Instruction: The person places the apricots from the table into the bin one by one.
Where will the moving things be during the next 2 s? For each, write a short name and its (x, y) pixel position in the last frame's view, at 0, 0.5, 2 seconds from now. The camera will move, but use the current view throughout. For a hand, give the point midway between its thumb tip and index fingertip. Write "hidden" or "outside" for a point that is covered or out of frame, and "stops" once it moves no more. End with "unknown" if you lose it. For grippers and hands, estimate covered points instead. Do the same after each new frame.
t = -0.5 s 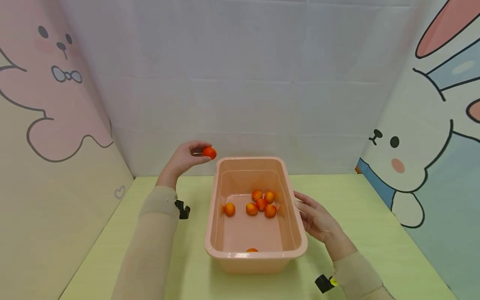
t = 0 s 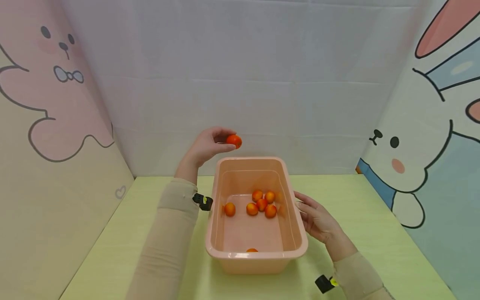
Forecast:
orange-red apricot: (234, 142) (256, 158) (249, 198)
left hand: (234, 141) (256, 157) (252, 170)

